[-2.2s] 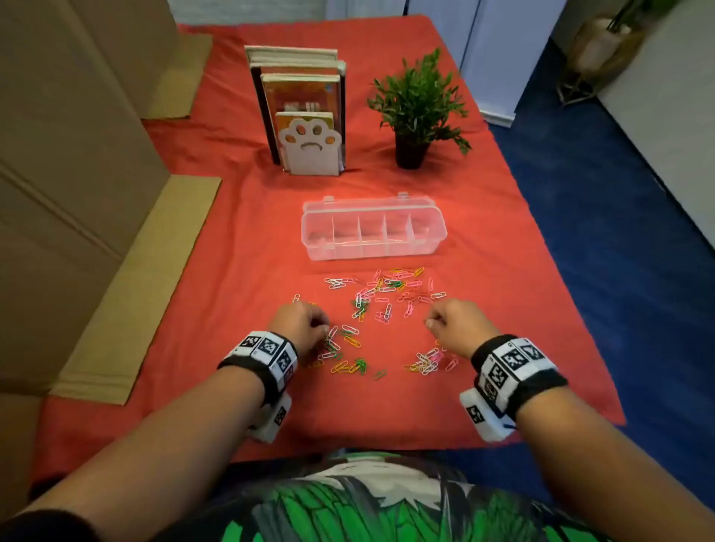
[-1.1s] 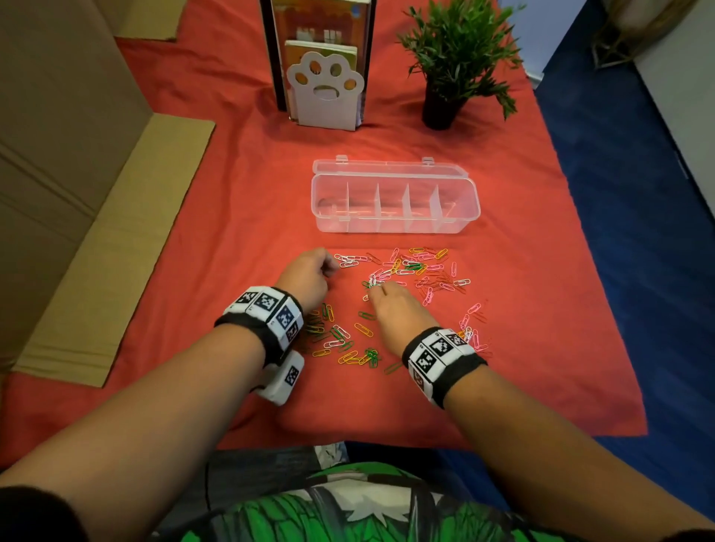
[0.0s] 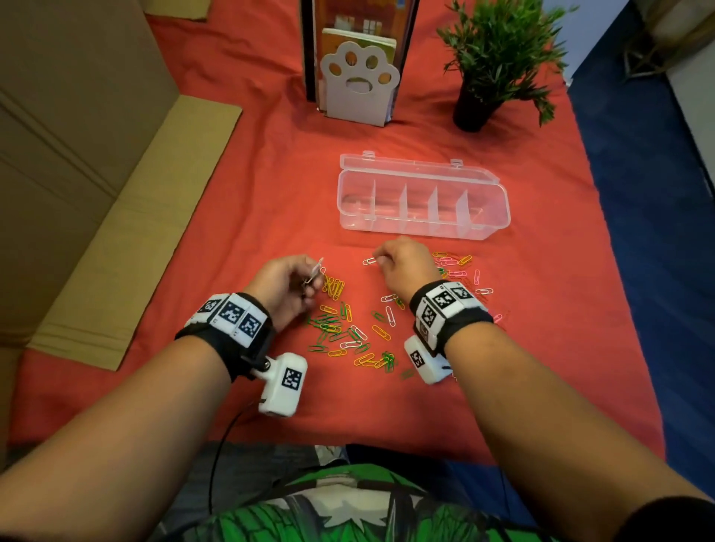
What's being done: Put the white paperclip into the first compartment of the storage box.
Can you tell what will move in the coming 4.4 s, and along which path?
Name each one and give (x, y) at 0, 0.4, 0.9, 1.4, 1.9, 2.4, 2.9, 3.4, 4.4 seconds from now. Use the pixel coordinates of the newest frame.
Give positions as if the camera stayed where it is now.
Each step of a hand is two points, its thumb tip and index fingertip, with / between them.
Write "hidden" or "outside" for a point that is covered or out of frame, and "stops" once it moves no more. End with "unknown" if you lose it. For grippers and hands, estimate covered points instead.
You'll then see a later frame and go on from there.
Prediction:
bunch of white paperclips: (315, 272) (314, 268) (314, 264) hidden hidden hidden hidden hidden (360, 279)
bunch of white paperclips: hidden hidden (410, 284) (428, 283) (445, 281) (456, 286) (466, 290) (462, 291) (456, 293)
left hand: (315, 277)/(316, 275) (311, 255)/(312, 273) (319, 267)/(314, 272) (367, 259)/(361, 277) (377, 286)/(370, 288) (398, 285)/(392, 294) (385, 288)/(383, 292) (397, 280)/(396, 291) (386, 276)/(383, 289)
right hand: (383, 258)/(375, 256) (386, 269)/(372, 261) (415, 275)/(403, 268) (396, 280)/(393, 264) (448, 280)/(443, 274) (426, 299)/(441, 292) (463, 299)/(463, 288) (495, 297)/(490, 285) (455, 294)/(459, 289)

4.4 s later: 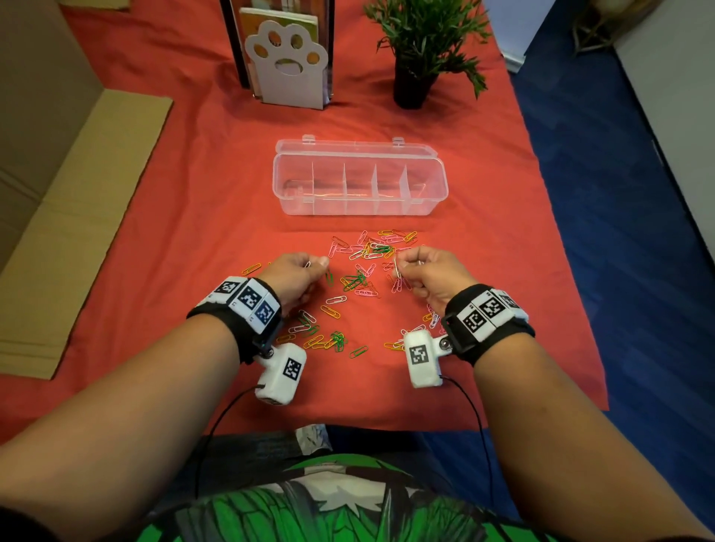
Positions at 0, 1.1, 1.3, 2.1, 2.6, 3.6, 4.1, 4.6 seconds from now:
bunch of white paperclips: (307, 264) (325, 272) (332, 267) (297, 194) stops
bunch of white paperclips: (397, 267) (403, 260) (393, 252) (308, 168) hidden hidden hidden hidden
left hand: (328, 257)/(324, 270) (322, 269)/(326, 255) (334, 257)/(344, 241) (257, 195)/(258, 180) (343, 246)/(346, 240) (345, 262)/(343, 262) (348, 270)/(340, 264) (338, 265)/(340, 256)
right hand: (398, 269)/(398, 262) (397, 235)/(396, 242) (386, 242)/(381, 234) (307, 172)/(294, 150) (405, 246)/(384, 236) (387, 247)/(388, 249) (414, 258)/(410, 253) (392, 286)/(392, 275)

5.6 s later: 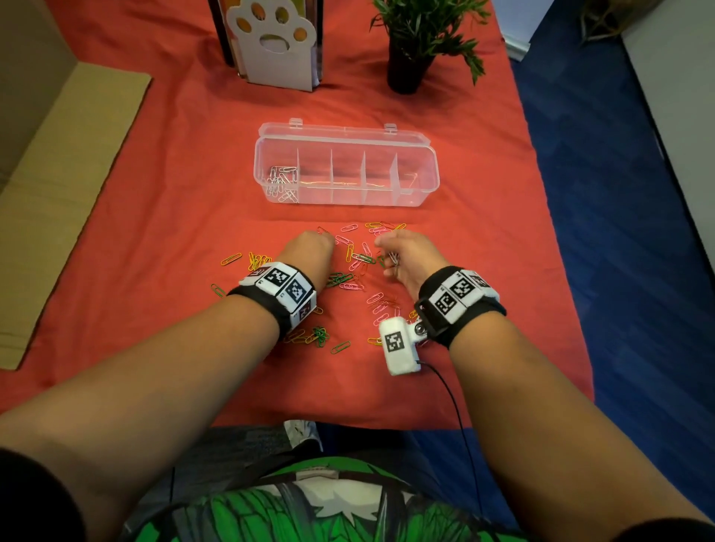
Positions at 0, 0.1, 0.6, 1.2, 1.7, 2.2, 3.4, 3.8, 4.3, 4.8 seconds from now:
bunch of white paperclips: hidden hidden (366, 252) hidden hidden hidden hidden hidden hidden (368, 298)
bunch of white paperclips: (392, 258) (397, 262) (420, 279) (425, 287) (428, 293) hidden (424, 310) hidden hidden hidden
left hand: (321, 257)/(324, 252) (319, 255)/(322, 252) (367, 242)/(373, 249) (375, 246)/(374, 258) (384, 299)/(372, 306) (368, 310)/(353, 303) (385, 325)/(389, 320) (377, 325)/(368, 316) (372, 321)/(362, 311) (373, 284)/(383, 288)
right hand: (379, 243)/(376, 242) (376, 253)/(361, 259) (409, 256)/(400, 254) (395, 344)/(395, 320) (408, 292)/(404, 287) (377, 308)/(395, 301) (426, 300)/(419, 291) (414, 334)/(406, 337) (404, 312)/(409, 312) (401, 314)/(404, 315)

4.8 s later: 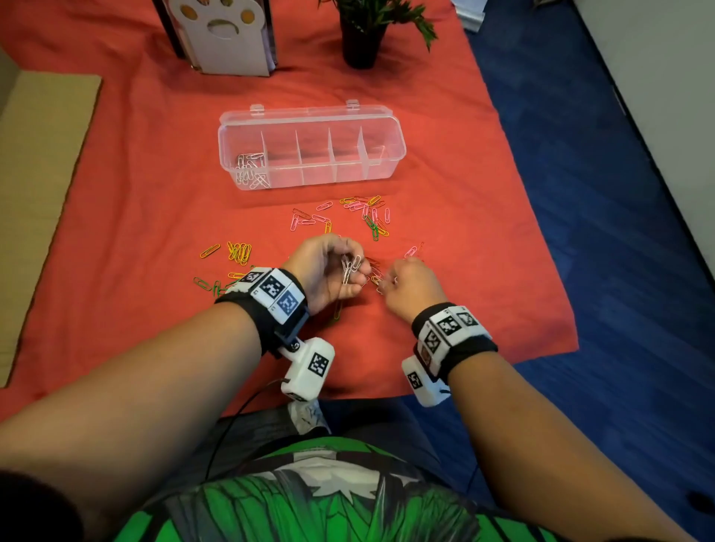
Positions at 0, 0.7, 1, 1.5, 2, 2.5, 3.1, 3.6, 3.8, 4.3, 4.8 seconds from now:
bunch of white paperclips: (350, 267) (360, 268) (364, 269) (362, 262) (360, 255) (357, 249) (257, 169) (250, 149) (250, 166) stops
bunch of white paperclips: hidden hidden (437, 251) hidden hidden hidden (397, 227) (359, 203) (337, 193) hidden hidden
left hand: (352, 252)/(362, 255) (386, 288)/(377, 285) (375, 261)/(379, 268) (410, 286)/(414, 279) (394, 275)/(386, 269) (368, 254)/(368, 252) (252, 149)/(266, 151) (240, 116)/(248, 114) (224, 125)/(240, 127) (212, 152)/(214, 132) (225, 160)/(229, 141)
right hand: (385, 282)/(388, 283) (426, 261)/(439, 256) (431, 258)/(425, 246) (424, 270)/(420, 262) (425, 264)/(431, 260) (433, 250)/(433, 249) (399, 235)/(386, 223) (349, 187)/(339, 182) (327, 182)/(314, 173) (271, 131)/(255, 124) (285, 178)/(288, 177)

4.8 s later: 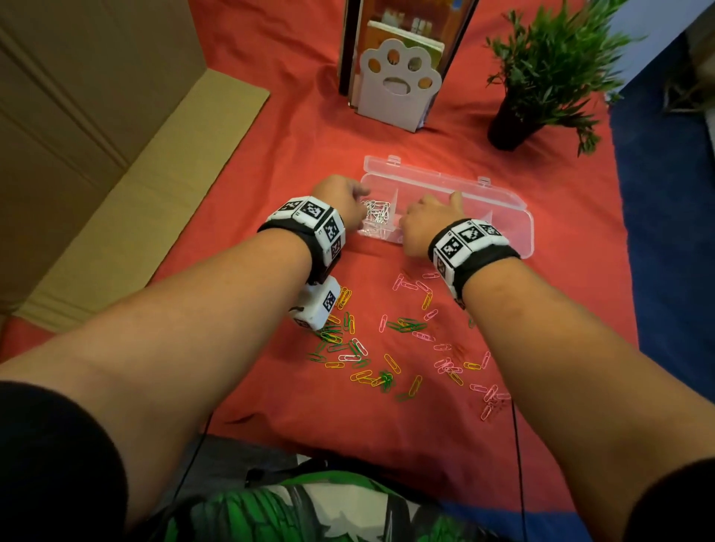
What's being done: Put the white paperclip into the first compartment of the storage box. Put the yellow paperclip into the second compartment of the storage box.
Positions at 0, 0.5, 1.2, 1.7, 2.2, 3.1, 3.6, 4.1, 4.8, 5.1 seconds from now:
left hand: (362, 211)/(369, 191) (360, 212)/(367, 191) (339, 236)/(342, 234) (350, 360)/(351, 355) (341, 347)/(337, 345) (347, 239)/(350, 237) (332, 377)/(332, 364) (346, 356)/(346, 355) (342, 284)/(320, 271) (336, 289)/(333, 284)
right hand: (408, 242)/(408, 239) (408, 231)/(403, 225) (399, 212)/(395, 217) (368, 349)/(366, 345) (382, 338)/(376, 328) (419, 222)/(407, 223) (370, 397)/(372, 390) (401, 362)/(391, 358) (408, 355)/(400, 339) (397, 331)/(389, 332)

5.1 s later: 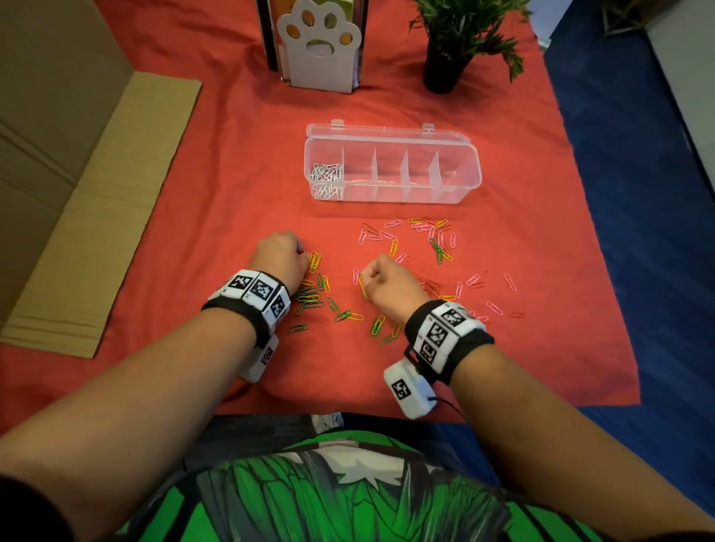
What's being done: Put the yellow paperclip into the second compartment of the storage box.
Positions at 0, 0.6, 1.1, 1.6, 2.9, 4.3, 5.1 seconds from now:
bunch of yellow paperclips: (312, 262) (272, 259) (282, 251) (291, 243) hidden hidden (294, 283)
small bunch of yellow paperclips: (364, 287) hidden hidden hidden hidden (397, 304) (403, 288)
left hand: (304, 253)/(300, 250) (274, 228)/(279, 234) (317, 261)/(306, 256) (299, 246)/(299, 241) (284, 245)/(291, 253) (316, 302)/(310, 292) (306, 255)/(314, 273)
right hand: (367, 278)/(359, 280) (333, 284)/(327, 273) (345, 272)/(347, 269) (358, 318)/(358, 306) (328, 257)/(322, 247) (399, 310)/(389, 302) (386, 297)/(389, 291)

